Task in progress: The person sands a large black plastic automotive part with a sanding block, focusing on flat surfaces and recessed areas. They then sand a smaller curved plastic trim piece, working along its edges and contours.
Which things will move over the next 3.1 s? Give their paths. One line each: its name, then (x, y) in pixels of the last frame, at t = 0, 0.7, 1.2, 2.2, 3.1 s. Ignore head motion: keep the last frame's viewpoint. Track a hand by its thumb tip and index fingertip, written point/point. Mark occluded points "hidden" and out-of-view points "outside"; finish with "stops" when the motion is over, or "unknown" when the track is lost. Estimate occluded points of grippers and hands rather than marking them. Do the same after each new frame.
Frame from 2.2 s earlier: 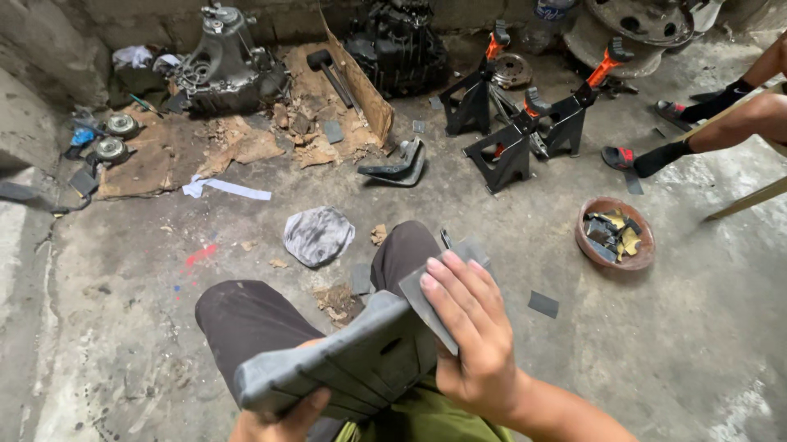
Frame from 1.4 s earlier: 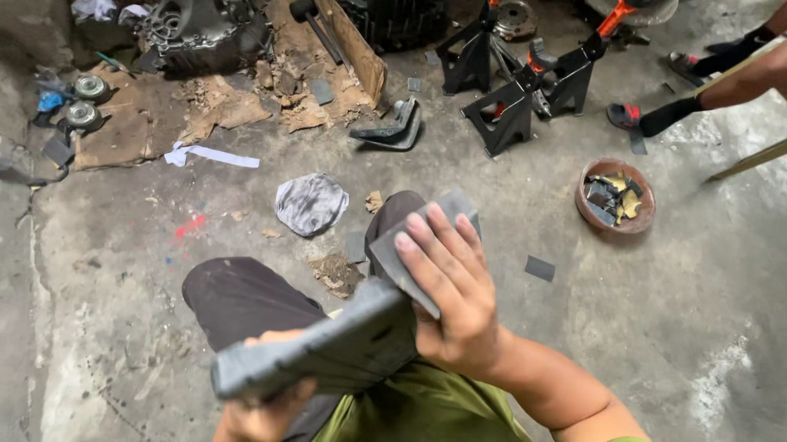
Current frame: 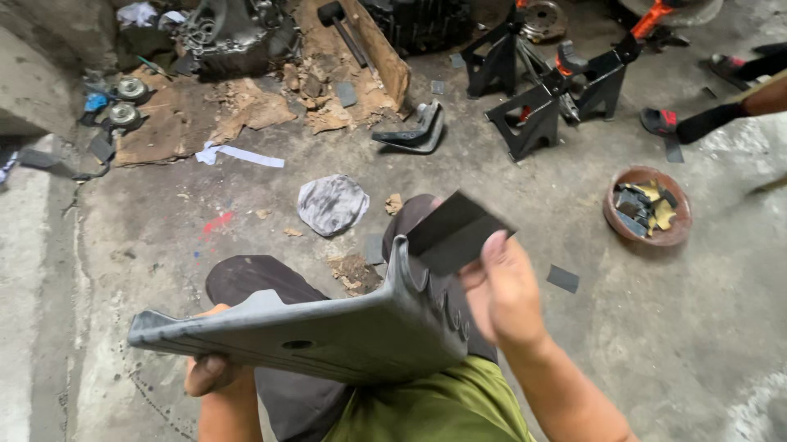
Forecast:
dark gray plastic engine cover with scalloped edge: (332, 336) (375, 343) (377, 337) (394, 344) (395, 343)
folded dark gray sandpaper sheet: (457, 233) (487, 275) (409, 264) (448, 260) (432, 234)
left hand: (210, 367)/(223, 333) (380, 350)/(334, 329) (381, 345)/(324, 344) (392, 359)/(344, 345) (393, 360)/(341, 354)
right hand: (498, 229)/(452, 203) (488, 299)/(481, 256) (444, 296)/(415, 247) (427, 273)/(444, 249) (404, 251)/(425, 229)

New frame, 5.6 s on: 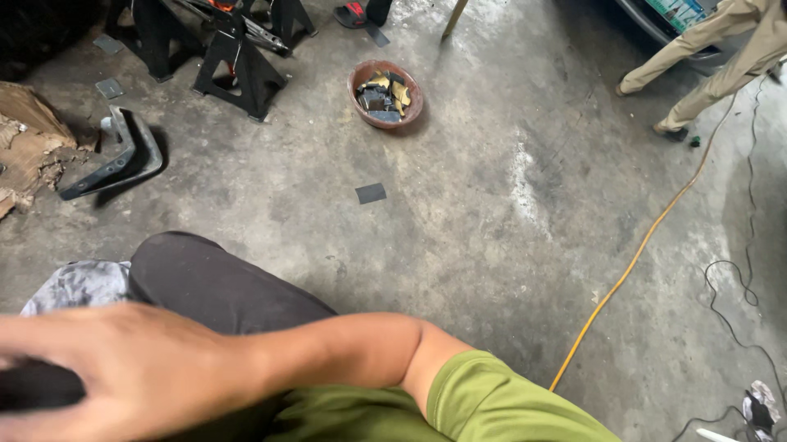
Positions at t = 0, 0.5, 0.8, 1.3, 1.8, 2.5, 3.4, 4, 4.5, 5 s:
folded dark gray sandpaper sheet: (34, 384) (8, 368) (4, 363) (188, 323) outside (5, 367) outside (72, 384) (16, 439) outside
right hand: (46, 431)/(35, 371) outside outside (165, 350)/(168, 314) outside outside outside (27, 438)/(39, 381) outside outside

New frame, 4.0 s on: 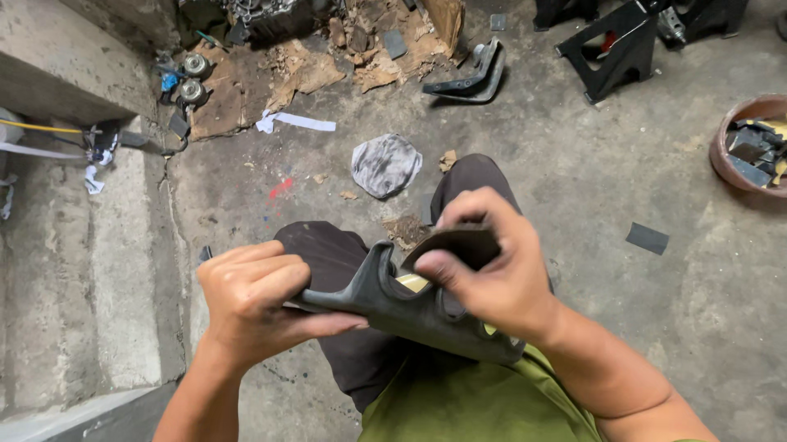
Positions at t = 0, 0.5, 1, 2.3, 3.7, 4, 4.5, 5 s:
dark gray plastic engine cover with scalloped edge: (400, 312) (402, 323) (415, 319) (396, 309) (455, 276) (501, 327) (486, 315) (474, 321)
folded dark gray sandpaper sheet: (455, 247) (432, 261) (411, 216) (512, 178) (571, 258) (581, 298) (548, 288) (514, 290)
left hand: (363, 317)/(287, 298) (375, 327)/(296, 307) (389, 323)/(309, 305) (342, 300)/(268, 290) (360, 279)/(297, 239) (419, 363)/(398, 317) (427, 340)/(424, 320) (428, 350)/(419, 329)
right hand: (417, 259)/(442, 230) (390, 260)/(424, 225) (387, 228)/(424, 203) (487, 193)/(495, 182) (547, 272)/(528, 251) (550, 307)/(552, 303) (527, 294)/(518, 279) (503, 307)/(496, 268)

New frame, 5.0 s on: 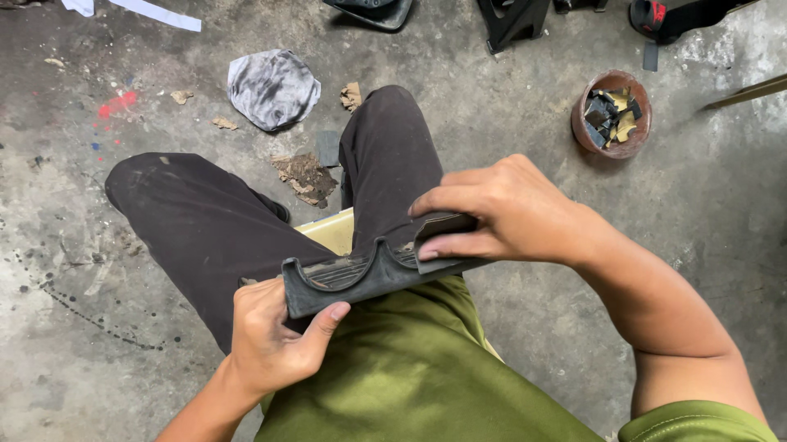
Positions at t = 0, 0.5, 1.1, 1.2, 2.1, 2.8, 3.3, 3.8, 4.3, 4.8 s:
dark gray plastic engine cover with scalloped edge: (396, 270) (398, 267) (392, 271) (391, 267) (407, 293) (412, 225) (404, 213) (381, 248) (408, 235) (425, 221)
folded dark gray sandpaper sheet: (443, 237) (455, 222) (449, 207) (431, 205) (545, 238) (551, 92) (387, 254) hidden hidden hidden
left hand: (345, 304)/(335, 282) (344, 302)/(334, 280) (336, 305)/(325, 285) (334, 302)/(322, 282) (324, 354)/(335, 315) (370, 324)/(369, 283) (372, 326)/(371, 283) (374, 324)/(374, 282) (379, 329)/(381, 284) (382, 329)/(387, 282)
right hand: (431, 254)/(424, 213) (430, 252)/(437, 207) (428, 243)/(439, 193) (414, 239)/(428, 192) (536, 217)/(535, 216) (568, 104)/(575, 65) (447, 273)/(382, 223) (437, 251)/(368, 204) (475, 149)/(431, 97) (531, 80)/(511, 25)

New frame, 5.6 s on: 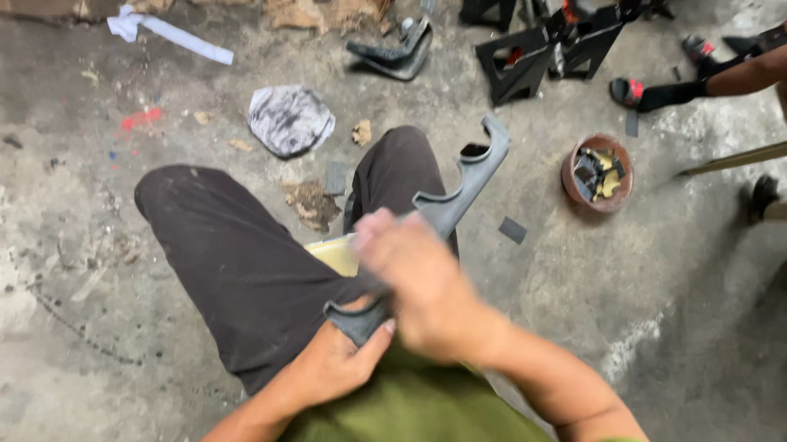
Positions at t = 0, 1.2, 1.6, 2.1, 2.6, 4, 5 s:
dark gray plastic engine cover with scalloped edge: (437, 221) (427, 253) (426, 256) (439, 243) (430, 247) (443, 237) (432, 248)
folded dark gray sandpaper sheet: hidden hidden (524, 194) (364, 342) (336, 343) (370, 320) (462, 220)
left hand: (390, 329)/(397, 309) (389, 342)/(390, 300) (390, 345)/(395, 310) (383, 360)/(402, 329) (388, 358)/(402, 320) (389, 360)/(397, 340) (393, 334)/(403, 293)
right hand: (412, 268)/(363, 230) (475, 177)/(447, 132) (545, 221)/(513, 185) (429, 374)/(357, 338) (383, 378)/(328, 338) (388, 352)/(349, 310) (469, 210)/(432, 155)

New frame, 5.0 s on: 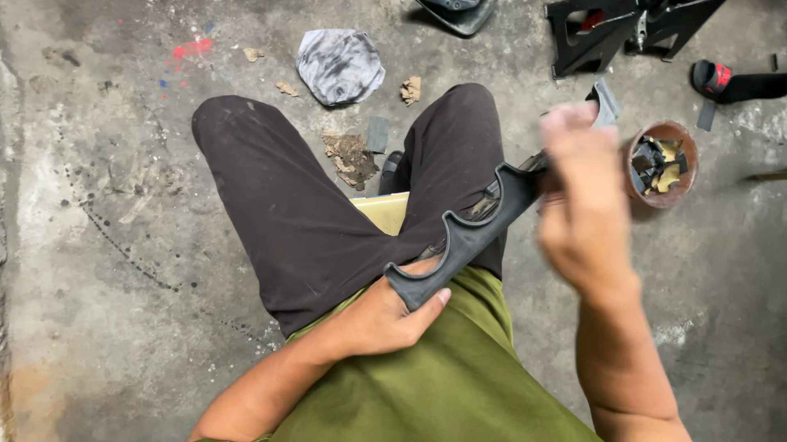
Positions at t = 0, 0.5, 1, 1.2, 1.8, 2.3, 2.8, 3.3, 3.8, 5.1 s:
dark gray plastic engine cover with scalloped edge: (498, 215) (486, 217) (465, 221) (472, 217) (466, 220) (445, 219) (421, 207) (412, 193) (429, 187) (479, 187)
folded dark gray sandpaper sheet: (549, 187) (625, 130) (636, 112) (640, 105) (652, 84) (567, 141) (499, 186) (444, 223) (412, 253) (541, 224)
left hand: (443, 297)/(458, 257) (434, 303)/(445, 268) (408, 309)/(418, 276) (417, 310)/(429, 272) (414, 309)/(422, 296) (395, 311)/(406, 276) (348, 298)/(348, 265) (337, 284)/(334, 241) (362, 283)/(366, 249) (438, 298)/(444, 244)
right hand: (557, 176)/(532, 107) (619, 166)/(610, 101) (609, 257)/(574, 187) (655, 95)/(647, 38) (639, 127)/(639, 66) (609, 260)/(594, 190) (532, 330)/(488, 276) (459, 258)/(432, 197) (434, 289)/(406, 226) (559, 260)/(529, 208)

